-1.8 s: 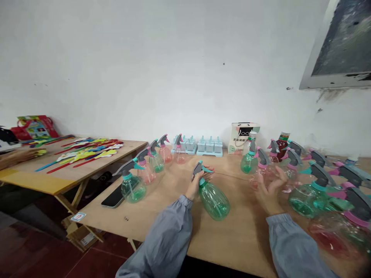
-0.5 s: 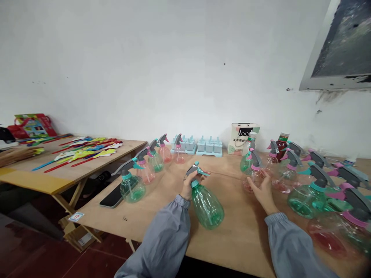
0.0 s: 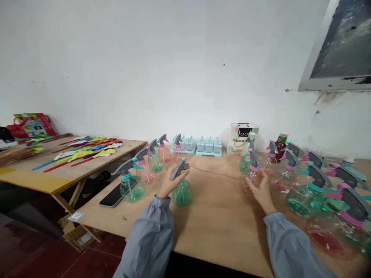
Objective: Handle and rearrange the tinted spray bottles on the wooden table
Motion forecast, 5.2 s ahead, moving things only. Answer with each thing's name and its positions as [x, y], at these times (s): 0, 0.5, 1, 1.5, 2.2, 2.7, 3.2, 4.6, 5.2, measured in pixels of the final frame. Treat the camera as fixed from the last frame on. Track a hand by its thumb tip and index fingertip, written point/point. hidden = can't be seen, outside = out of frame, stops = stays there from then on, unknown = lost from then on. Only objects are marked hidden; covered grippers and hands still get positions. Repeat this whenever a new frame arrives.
green spray bottle with teal collar: [181, 189] [175, 180] [173, 163] stops
pink spray bottle: [253, 178] [251, 178] [237, 183] [210, 191] [203, 198] [204, 207] [201, 218] [161, 178] [163, 175]
green spray bottle with teal collar: [245, 162] [245, 162] [245, 162] [245, 162] [244, 185] [242, 195] [242, 195] [242, 195] [234, 198]
left hand: [190, 171]/[189, 166] [178, 173]/[173, 171] [177, 155]/[164, 152] [221, 182]/[214, 164] [200, 171]/[204, 167] [205, 175]/[207, 177] [207, 184]/[212, 188] [166, 158]/[161, 157] [215, 188]/[204, 167]
right hand: [247, 178]/[259, 170] [245, 179]/[256, 170] [234, 187]/[241, 176] [216, 192]/[220, 178] [241, 180]/[246, 177] [240, 189]/[243, 185] [240, 189]/[243, 185] [241, 190]/[244, 189] [237, 196]/[238, 185]

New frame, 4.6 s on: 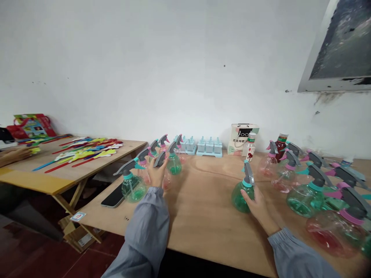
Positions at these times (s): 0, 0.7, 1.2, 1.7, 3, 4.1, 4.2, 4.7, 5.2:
green spray bottle with teal collar: [243, 195] [235, 197] [220, 209] [211, 206] [212, 206] [162, 202] [157, 198] [156, 191] [156, 191]
pink spray bottle: [336, 230] [336, 230] [336, 230] hidden [246, 188] [246, 189] [246, 189] [245, 192] [233, 200]
left hand: [168, 158]/[163, 158] [217, 188]/[206, 167] [231, 190]/[227, 178] [219, 188]/[218, 175] [210, 173]/[213, 176] [167, 176]/[163, 180] [160, 174]/[157, 177] [170, 182]/[148, 181] [242, 187]/[234, 171]

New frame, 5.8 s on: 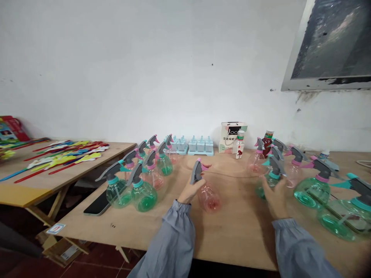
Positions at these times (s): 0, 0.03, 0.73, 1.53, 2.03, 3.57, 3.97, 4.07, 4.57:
pink spray bottle: [208, 196] [208, 197] [208, 198] [208, 198] [189, 195] [186, 154] stops
green spray bottle with teal collar: [266, 187] [265, 187] [246, 185] [246, 184] [246, 185] [223, 188] [206, 194] [204, 196] [205, 203]
pink spray bottle: [276, 161] [276, 161] [276, 161] [276, 161] [276, 161] [276, 161] [276, 161] [276, 161] [253, 182]
left hand: [209, 179]/[207, 165] [210, 178]/[208, 165] [206, 171]/[207, 174] [207, 169]/[207, 172] [198, 174]/[196, 166] [225, 183]/[215, 161] [208, 174]/[204, 162] [205, 172]/[202, 162] [200, 171]/[205, 170]

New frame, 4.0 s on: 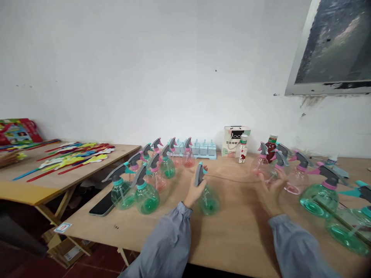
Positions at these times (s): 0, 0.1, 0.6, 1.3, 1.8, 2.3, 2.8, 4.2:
green spray bottle with teal collar: [207, 198] [206, 200] [205, 207] [206, 212] [204, 212] [191, 202] [184, 186] [184, 167]
pink spray bottle: [275, 176] [275, 176] [256, 187] [248, 192] [249, 193] [248, 192] [248, 192] [210, 204]
left hand: [210, 178]/[205, 166] [206, 176]/[203, 166] [201, 174]/[206, 173] [206, 177]/[208, 179] [204, 177]/[207, 180] [202, 178]/[201, 174] [191, 182]/[182, 174] [217, 179]/[214, 171]
right hand: [255, 176]/[271, 169] [264, 172]/[283, 168] [246, 185]/[263, 177] [241, 190]/[253, 180] [241, 190]/[253, 180] [241, 189]/[252, 179] [242, 190]/[252, 180] [253, 157]/[261, 156]

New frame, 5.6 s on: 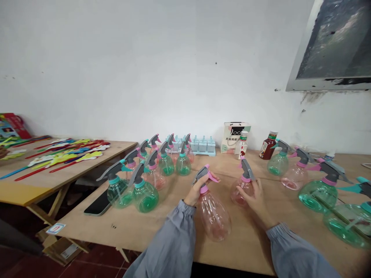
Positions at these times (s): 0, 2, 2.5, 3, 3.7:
pink spray bottle: [214, 215] [179, 177] stops
pink spray bottle: [243, 189] [228, 198] [219, 208] [204, 204] [210, 209]
green spray bottle with teal collar: [349, 222] [349, 222] hidden hidden [239, 179]
left hand: [211, 174]/[214, 175] [238, 194]/[227, 173] [229, 192]/[227, 176] [217, 185]/[214, 166] [212, 179]/[216, 179]
right hand: [238, 185]/[244, 180] [231, 206]/[233, 190] unknown

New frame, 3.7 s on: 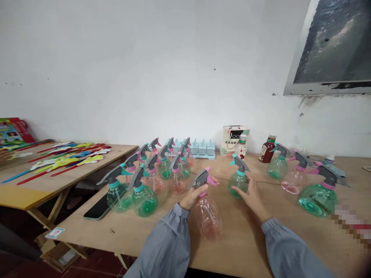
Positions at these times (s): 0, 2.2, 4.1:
pink spray bottle: [208, 214] [171, 197] [171, 197]
green spray bottle with teal collar: [238, 183] [237, 189] [232, 196]
left hand: [210, 183]/[214, 182] [192, 200]/[179, 186] [219, 205]/[217, 190]
right hand: [234, 186]/[243, 174] [237, 180]/[242, 165] [237, 171]/[236, 174]

